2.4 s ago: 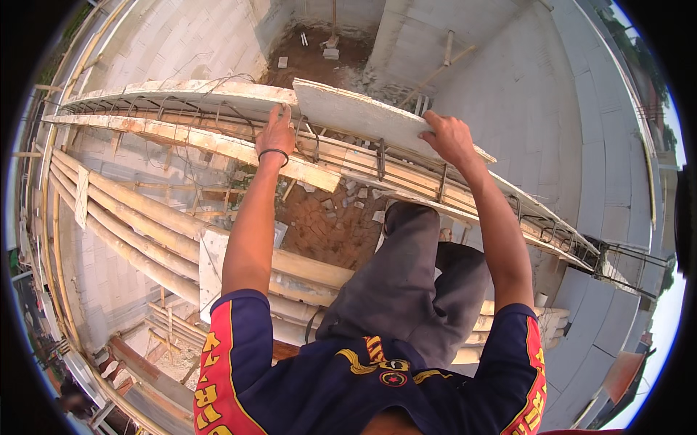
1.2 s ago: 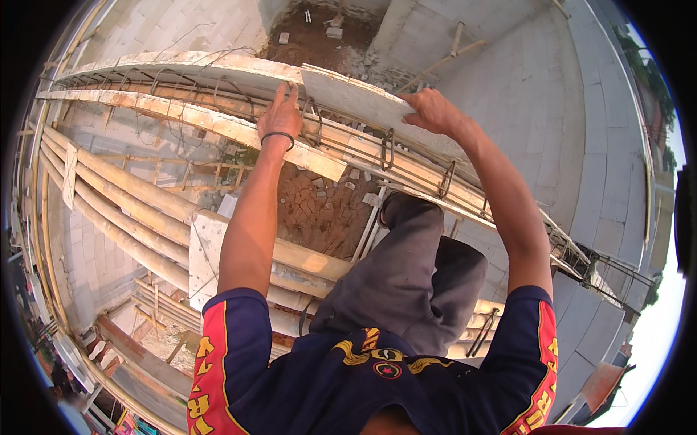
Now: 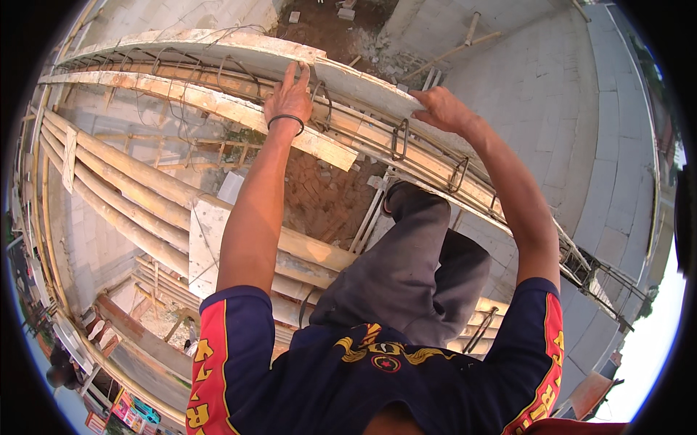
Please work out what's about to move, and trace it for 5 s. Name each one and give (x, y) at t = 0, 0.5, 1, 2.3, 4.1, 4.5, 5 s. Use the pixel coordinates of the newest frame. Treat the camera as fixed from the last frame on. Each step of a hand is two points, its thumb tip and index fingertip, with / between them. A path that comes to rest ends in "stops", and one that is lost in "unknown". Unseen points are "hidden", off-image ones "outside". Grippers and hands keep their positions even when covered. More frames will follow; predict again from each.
flat grey formwork board: (357, 90) (350, 88) (344, 85) (338, 92) (375, 101) (368, 98) (374, 99)
left hand: (301, 96)/(304, 65) (301, 92)/(304, 66) (292, 57)/(288, 41) (309, 69)/(296, 42) (379, 96)/(373, 87) (383, 106)/(385, 94) (386, 104)/(389, 93)
right hand: (418, 114)/(412, 99) (407, 110)/(397, 94) (404, 108)/(401, 96) (390, 106)/(388, 96) (393, 129)/(396, 116) (429, 252)/(443, 235) (498, 337)/(506, 333)

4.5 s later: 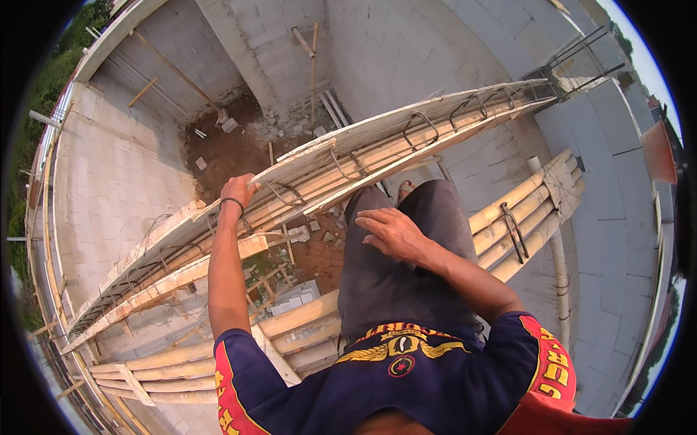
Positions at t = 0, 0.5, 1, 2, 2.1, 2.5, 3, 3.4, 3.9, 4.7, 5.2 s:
flat grey formwork board: (259, 186) (264, 181) (336, 156) stops
cement-stained plywood board: hidden hidden hidden hidden hidden hidden hidden hidden outside outside (397, 121)
left hand: (259, 186)/(254, 177) (259, 183)/(255, 174) (295, 247)/(289, 240) (312, 289)/(306, 297) (313, 288)/(306, 296) (314, 290)/(306, 296) (302, 284)/(290, 296) (335, 254)/(330, 272) (305, 332)/(296, 324) (389, 61)/(382, 15) (322, 189)/(320, 165)
right hand: (368, 240)/(359, 220) (510, 230)/(514, 219) (592, 157)/(592, 158) (526, 228)/(529, 224) (547, 194)/(550, 189) (521, 45)/(527, 44) (554, 40)/(560, 42) (548, 14)/(553, 14) outside unknown

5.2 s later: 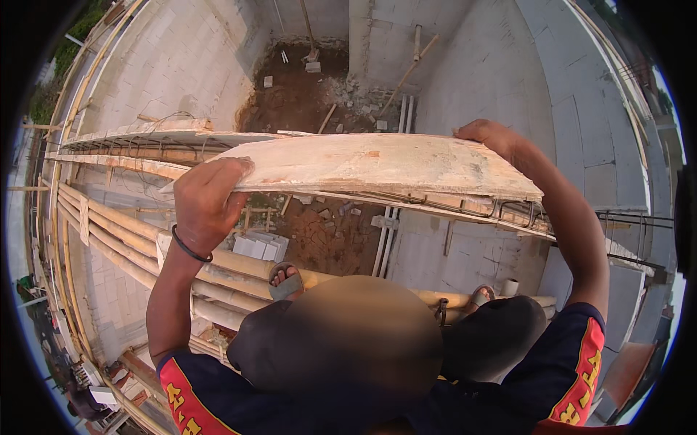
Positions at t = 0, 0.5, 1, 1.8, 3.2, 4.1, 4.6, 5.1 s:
cement-stained plywood board: (359, 163) (267, 138) (291, 151) (278, 147) (274, 180) (282, 184) stops
left hand: (244, 181)/(248, 163) (226, 123)/(234, 107) (264, 100)/(257, 103) (264, 96)/(259, 102) (259, 191)/(258, 175) (260, 184)/(261, 181) (260, 181)/(262, 179) (264, 180)/(265, 177)
right hand: (460, 133)/(456, 148) (447, 63)/(443, 77) (343, 80)/(361, 50) (365, 166)/(373, 157) (308, 193)/(310, 190) (319, 205)/(330, 186) (353, 214)/(354, 194) (358, 209)/(370, 192)

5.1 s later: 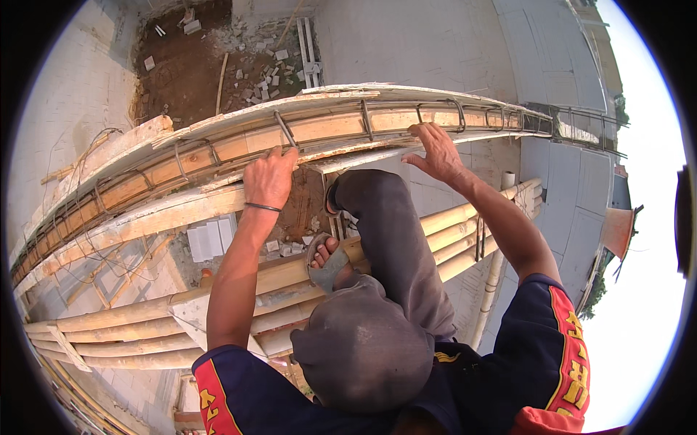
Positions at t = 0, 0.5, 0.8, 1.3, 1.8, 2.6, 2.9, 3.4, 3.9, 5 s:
cement-stained plywood board: (318, 156) (299, 161) (288, 158) (276, 151) (275, 146) (262, 140) (271, 139) stops
thin tie wire: hidden hidden hidden hidden hidden hidden hidden hidden (128, 223) (140, 157)
left hand: (286, 162)/(286, 158) (282, 167)/(279, 160) (279, 168)/(276, 159) (276, 165)/(270, 154) (272, 162)/(268, 151) (282, 161)/(275, 144) (256, 152)/(235, 138) (117, 246)/(110, 251) (130, 227)/(126, 221) (140, 156)/(138, 157)
right hand: (409, 157)/(416, 136) (423, 217)/(428, 216) (423, 217)/(426, 214) (416, 215)/(421, 214) (415, 212)/(421, 211) (421, 201)/(417, 197) (422, 190)/(414, 195) (421, 180)/(419, 180) (387, 186)/(386, 181) (149, 159)/(146, 167)

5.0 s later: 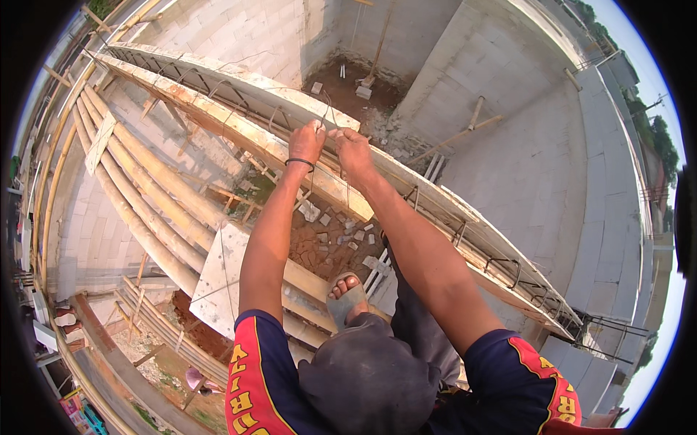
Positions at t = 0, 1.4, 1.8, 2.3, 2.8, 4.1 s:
thin tie wire: (327, 128) (436, 227) (501, 207) (490, 199) (486, 180) (465, 239)
left hand: (323, 128)/(319, 128) (312, 119)/(297, 105) (452, 263)/(436, 256) (493, 192)/(491, 199) (486, 165)/(491, 175) (474, 210)/(476, 214)
right hand: (337, 134)/(329, 136) (429, 244)/(416, 238) (508, 227)/(495, 212) (501, 371)/(506, 379) (540, 343)/(528, 341) (479, 283)/(473, 281)

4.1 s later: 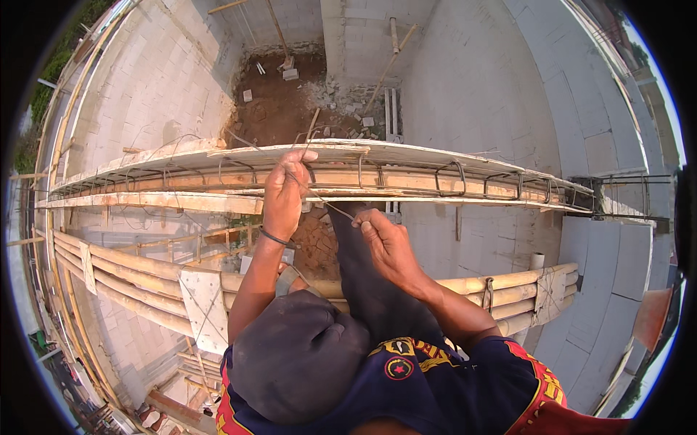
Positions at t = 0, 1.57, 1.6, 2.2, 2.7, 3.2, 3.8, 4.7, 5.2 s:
thin tie wire: (310, 190) (335, 201) (338, 201) (340, 221) (343, 228) (345, 228) (350, 237) stops
left hand: (292, 161)/(313, 158) (344, 212)/(337, 221) (345, 213)/(339, 221) (334, 205)/(337, 220) (334, 207)/(342, 227) (338, 211)/(340, 225) (351, 231)/(345, 238) (350, 233)/(347, 235) (350, 217)/(337, 233)
right hand: (366, 222)/(361, 223) (346, 235)/(363, 233) (348, 233)/(363, 232) (354, 235)/(360, 236) (355, 230)/(361, 231) (359, 232)/(367, 229) (358, 228)/(364, 236) (357, 253)/(365, 257) (347, 247)/(366, 238)

